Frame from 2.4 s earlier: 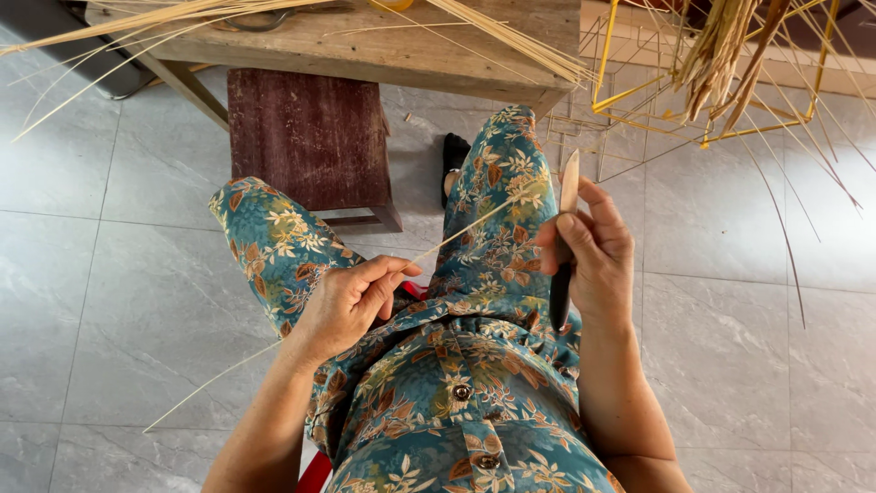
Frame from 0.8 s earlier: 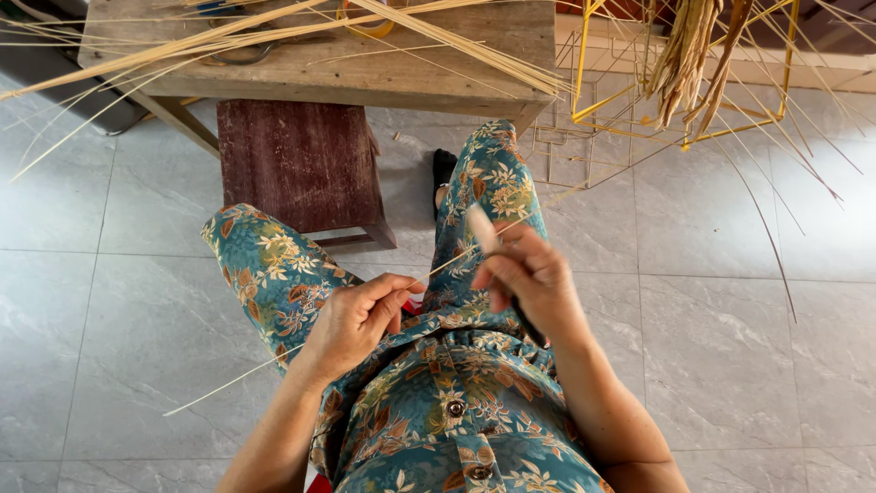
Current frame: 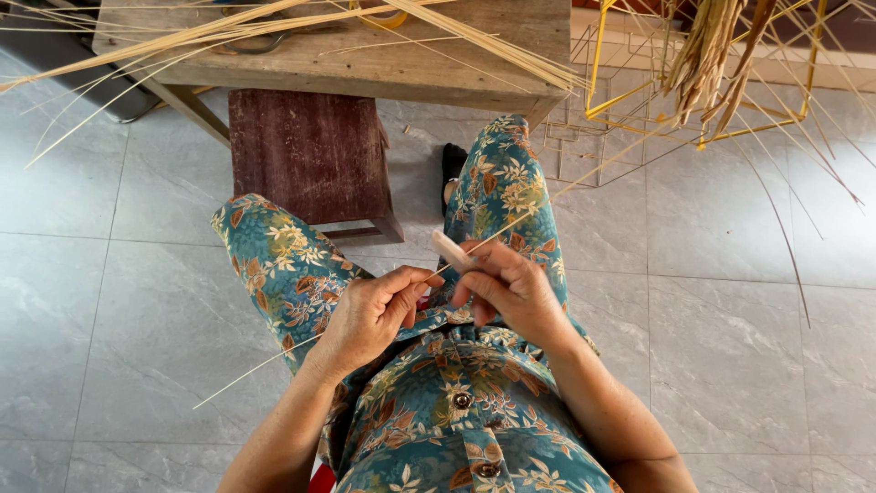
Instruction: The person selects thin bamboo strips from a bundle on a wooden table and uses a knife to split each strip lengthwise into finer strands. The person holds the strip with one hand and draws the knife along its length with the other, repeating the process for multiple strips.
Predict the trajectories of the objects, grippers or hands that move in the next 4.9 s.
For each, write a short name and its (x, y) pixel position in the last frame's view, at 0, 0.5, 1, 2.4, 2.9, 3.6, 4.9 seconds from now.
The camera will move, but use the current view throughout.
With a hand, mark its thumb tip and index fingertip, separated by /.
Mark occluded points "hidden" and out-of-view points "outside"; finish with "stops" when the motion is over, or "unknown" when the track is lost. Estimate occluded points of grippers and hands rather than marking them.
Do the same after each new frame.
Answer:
knife with black handle: (471, 270) (473, 268) (504, 251) (534, 232) (555, 225) (473, 265) (532, 245)
thin bamboo strip: (486, 240) (487, 236) (469, 252) (473, 237) (478, 239) (479, 237) (477, 248)
right hand: (477, 271)/(469, 253) (479, 269)/(473, 244) (506, 251)/(502, 225) (520, 232)/(520, 202) (543, 223)/(541, 198) (478, 267)/(473, 244) (525, 240)/(522, 217)

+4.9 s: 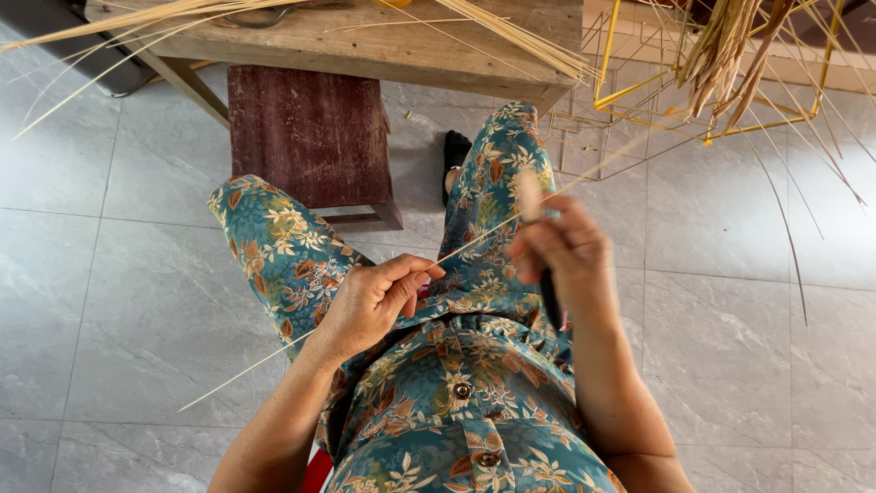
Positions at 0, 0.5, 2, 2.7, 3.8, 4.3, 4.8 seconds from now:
knife with black handle: (537, 236) (499, 246) (500, 248) (571, 221) (499, 247) (532, 235) (484, 254)
thin bamboo strip: (482, 237) (470, 242) (509, 217) (508, 223) (511, 215) (495, 223) (502, 219)
right hand: (530, 230)/(528, 206) (491, 248)/(488, 226) (506, 245)/(501, 221) (567, 214)/(566, 191) (496, 249)/(491, 227) (527, 229)/(525, 203) (489, 254)/(485, 230)

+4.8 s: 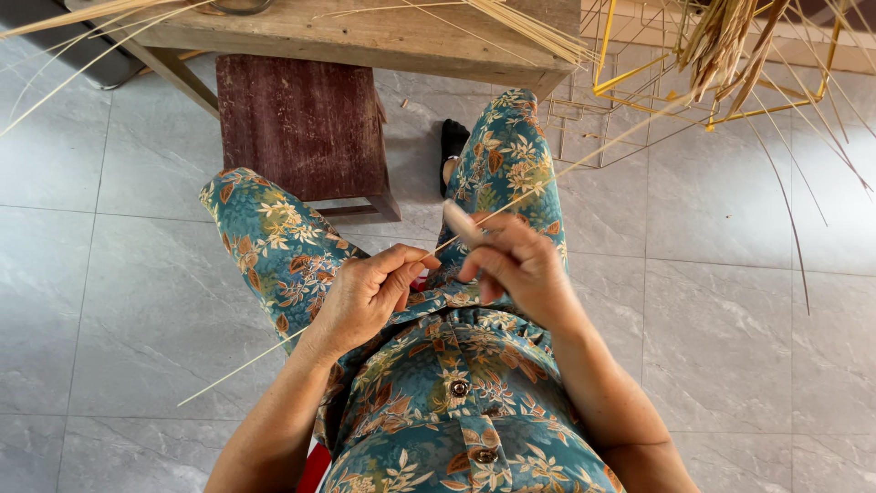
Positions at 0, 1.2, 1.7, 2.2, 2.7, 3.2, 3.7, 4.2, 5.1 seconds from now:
knife with black handle: (480, 246) (487, 240) (522, 224) (468, 254) (479, 247) (470, 252) (531, 230) (569, 214) (514, 231)
thin bamboo strip: (498, 211) (499, 204) (488, 214) (496, 205) (506, 204) (502, 209) (495, 219) (510, 211) (480, 223)
right hand: (485, 247)/(481, 222) (481, 243)/(475, 217) (516, 222)/(515, 194) (470, 255)/(461, 230) (485, 249)/(478, 220) (474, 255)/(469, 230) (525, 226)/(523, 200) (555, 211)/(557, 180) (505, 233)/(499, 208)

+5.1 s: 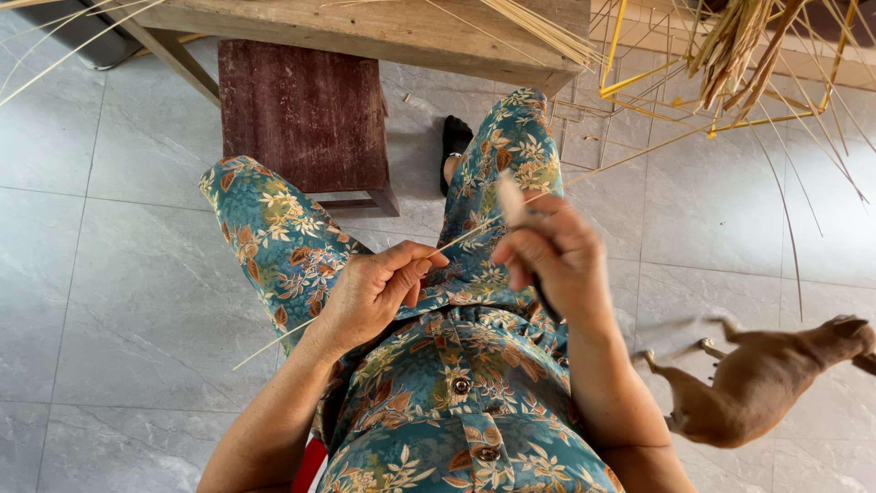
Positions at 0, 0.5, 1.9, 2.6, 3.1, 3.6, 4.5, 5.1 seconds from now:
knife with black handle: (520, 233) (592, 217) (490, 236) (520, 235) (497, 244) (510, 236) (593, 215) (471, 251)
thin bamboo strip: (487, 223) (529, 214) (531, 192) (541, 198) (537, 199) (532, 199) (538, 218) (515, 202)
left hand: (430, 265)/(444, 263) (425, 271)/(437, 269) (429, 272)/(442, 270) (423, 277)/(437, 279) (432, 276)/(445, 274) (423, 274)/(437, 275) (426, 280)/(438, 283) (421, 275)/(433, 277)
right hand: (512, 234)/(507, 209) (589, 212)/(592, 181) (491, 246)/(486, 220) (519, 233)/(514, 214) (499, 246)/(493, 221) (508, 236)/(505, 213) (590, 213)/(591, 189) (475, 251)/(472, 231)

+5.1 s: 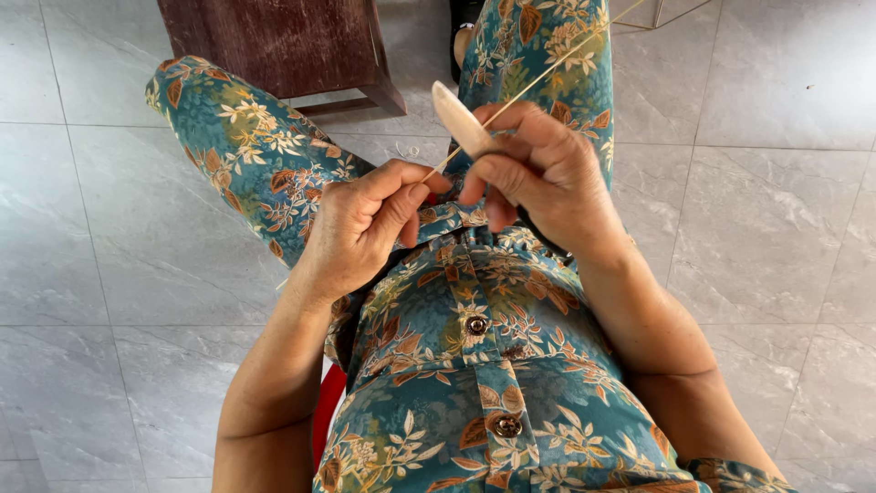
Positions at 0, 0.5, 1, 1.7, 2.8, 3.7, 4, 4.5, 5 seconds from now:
knife with black handle: (487, 151) (508, 146) (586, 103) (538, 124) (603, 87) (597, 83) (511, 130) (515, 129) (498, 139)
thin bamboo strip: (547, 71) (568, 73) (559, 83) (578, 49) (575, 57) (569, 52) (575, 48) (579, 40) (583, 41)
left hand: (423, 189)/(440, 189) (423, 189)/(437, 192) (424, 188)/(443, 191) (415, 182)/(433, 180) (415, 178)/(435, 179) stops
right hand: (493, 151)/(487, 122) (515, 148)/(511, 104) (574, 104)/(573, 62) (534, 119)/(530, 85) (587, 83)/(587, 31) (581, 78)/(580, 31) (509, 128)/(498, 91) (509, 129)/(502, 96) (512, 134)/(502, 94)

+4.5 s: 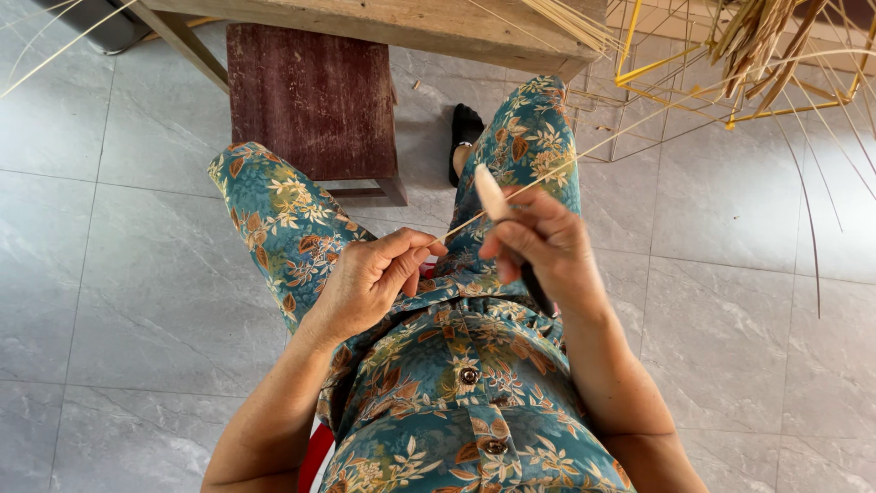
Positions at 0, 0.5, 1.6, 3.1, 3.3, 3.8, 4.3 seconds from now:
knife with black handle: (505, 226) (492, 232) (477, 234) (534, 204) (508, 218) (477, 228) (494, 222)
left hand: (426, 250)/(441, 252) (426, 251)/(440, 252) (415, 241)/(427, 247) (389, 243)/(399, 235) (395, 249)/(406, 236) (400, 240)/(412, 243) (382, 246)/(388, 241)
right hand: (501, 225)/(496, 202) (503, 229)/(497, 201) (480, 232)/(473, 208) (526, 197)/(523, 175) (508, 210)/(506, 186) (475, 227)/(470, 199) (497, 216)/(494, 191)

